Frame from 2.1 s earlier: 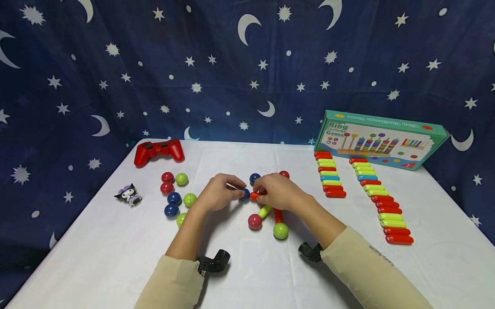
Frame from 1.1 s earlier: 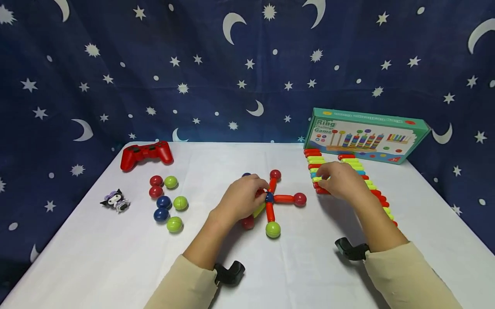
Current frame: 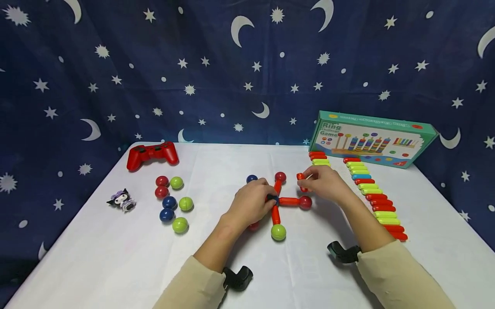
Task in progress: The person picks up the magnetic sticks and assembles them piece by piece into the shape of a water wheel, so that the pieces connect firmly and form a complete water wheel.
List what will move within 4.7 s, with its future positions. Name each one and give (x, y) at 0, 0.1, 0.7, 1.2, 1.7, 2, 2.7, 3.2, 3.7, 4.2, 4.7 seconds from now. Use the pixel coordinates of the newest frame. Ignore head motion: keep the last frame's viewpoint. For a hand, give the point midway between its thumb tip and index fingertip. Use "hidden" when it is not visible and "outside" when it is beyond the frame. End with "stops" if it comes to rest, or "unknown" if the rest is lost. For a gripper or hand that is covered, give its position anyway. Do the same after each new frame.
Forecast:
blue magnetic ball: hidden hidden hidden hidden (238, 196) (243, 206) (255, 230) (255, 230) (255, 232) (257, 233) (289, 229)
red magnetic stick: (302, 182) (300, 186) (289, 185) (290, 185) (290, 185) (288, 184) (259, 179) (260, 179) hidden hidden hidden
red magnetic stick: (330, 189) (330, 189) (330, 189) (327, 189) (326, 190) (320, 197) (297, 196) (285, 188) (283, 186) (281, 184) (260, 179)
right hand: (302, 184) (300, 187) (290, 186) (303, 179) (328, 192) (320, 200) (296, 195) (286, 189) (287, 183) (331, 184) (327, 191)

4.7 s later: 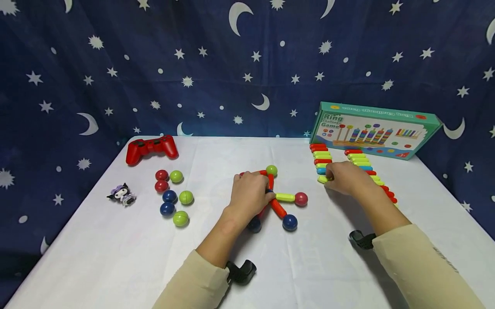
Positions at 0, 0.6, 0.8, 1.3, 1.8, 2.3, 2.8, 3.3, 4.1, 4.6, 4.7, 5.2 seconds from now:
blue magnetic ball: (290, 223) (289, 222) (289, 223) (288, 223) (289, 223) (294, 220) (300, 207) (300, 208) (304, 192) (299, 187) (295, 183) (276, 175)
red magnetic stick: hidden hidden hidden hidden hidden hidden hidden hidden (260, 227) (263, 228) (266, 228) (285, 228)
yellow-green magnetic stick: (324, 179) (297, 178) (294, 181) (287, 179) (283, 179) (280, 177) (267, 174) (267, 173) hidden hidden hidden hidden
light blue magnetic stick: (322, 172) (322, 172) (322, 172) (322, 172) (323, 172) (324, 172) (311, 177) (294, 191) (290, 185) (284, 183) (279, 181) (265, 180)
yellow-green magnetic stick: (322, 167) (322, 167) (322, 167) (322, 167) (322, 167) (322, 167) (322, 167) (322, 167) (323, 168) (324, 169) (322, 169) (310, 178)
left hand: (272, 197) (273, 194) (274, 194) (274, 194) (275, 194) (275, 194) (274, 195) (274, 195) (282, 202) (283, 201) (281, 201) (276, 202)
right hand: (328, 184) (297, 177) (294, 180) (288, 180) (300, 169) (330, 176) (312, 177) (294, 188) (299, 173) (328, 171) (326, 173) (309, 177)

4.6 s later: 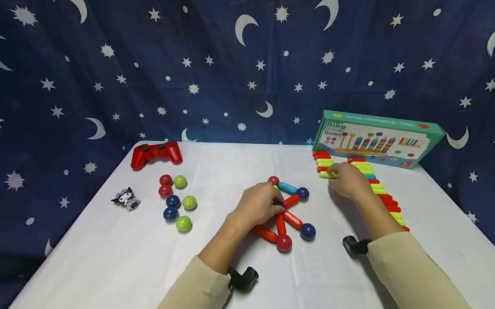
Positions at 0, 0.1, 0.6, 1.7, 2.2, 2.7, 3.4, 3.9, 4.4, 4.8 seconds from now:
blue magnetic ball: (302, 193) (298, 189) (279, 181) (279, 181) (279, 180) (271, 175) (267, 172) stops
red magnetic stick: (266, 233) (269, 234) (288, 234) (288, 234) (288, 233) (296, 223) (299, 218) stops
red magnetic stick: hidden hidden hidden (260, 231) (259, 231) (269, 227) (275, 225) stops
light blue magnetic stick: (288, 187) (283, 185) (269, 183) (266, 182) (265, 182) (261, 182) (256, 182) stops
yellow-green magnetic stick: (327, 175) (325, 175) (313, 183) (291, 189) (291, 189) (285, 181) (290, 178) stops
red magnetic stick: (323, 169) (323, 169) hidden hidden (324, 170) (321, 181) (309, 187) (306, 190) (302, 190) (301, 189)
left hand: (286, 207) (284, 207) (279, 208) (283, 206) (283, 205) (283, 199) (290, 189) stops
right hand: (331, 177) (329, 179) (312, 183) (307, 172) (330, 175) (324, 182) (309, 185) (306, 190) stops

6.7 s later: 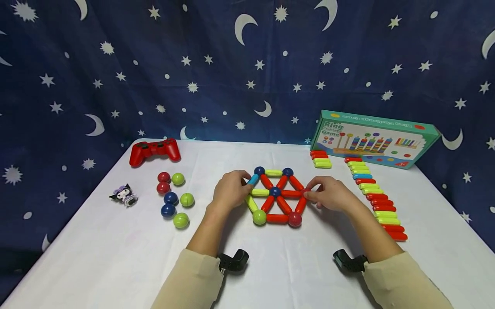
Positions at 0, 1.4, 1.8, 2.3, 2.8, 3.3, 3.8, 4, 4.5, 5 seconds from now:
yellow-green magnetic stick: (323, 165) (321, 175) (316, 171) (284, 179) (276, 182) stops
green magnetic ball: (187, 200) (187, 200) (187, 200) (187, 200) (188, 200) (188, 200) (247, 176) (271, 167) (278, 171) (279, 172)
left hand: (252, 183) (253, 183) (253, 183) (253, 183) (230, 178) (192, 198) (249, 176) (273, 167) (281, 170) (283, 171)
right hand: (307, 195) (325, 177) (317, 171) (285, 179) (277, 183) (277, 184) (277, 183) (278, 184) (278, 184) (290, 175)

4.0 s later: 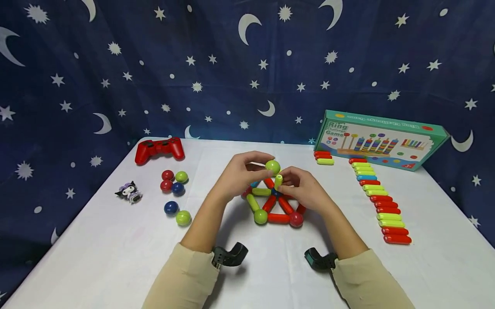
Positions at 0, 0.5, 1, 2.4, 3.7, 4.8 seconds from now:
green magnetic ball: (272, 167) (280, 171) stops
yellow-green magnetic stick: (325, 161) (325, 161) (325, 161) (310, 167) (298, 174) (298, 174)
red magnetic stick: (323, 157) (323, 157) (323, 157) hidden (323, 162) (313, 184)
left hand: (274, 167) (283, 170) stops
right hand: (279, 184) (280, 184) (292, 175) (309, 171) (325, 165) (314, 183)

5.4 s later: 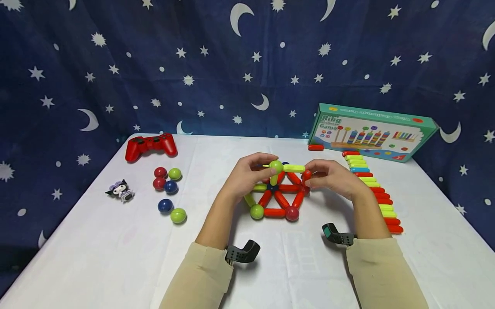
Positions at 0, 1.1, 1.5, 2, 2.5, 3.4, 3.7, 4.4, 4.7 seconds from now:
green magnetic ball: (175, 174) (178, 174) (189, 170) (244, 145) (293, 147) (318, 165) (315, 169) stops
left hand: (279, 165) (179, 172) (192, 168) (246, 145) (296, 146) (323, 164) (321, 170) (308, 165) (306, 167)

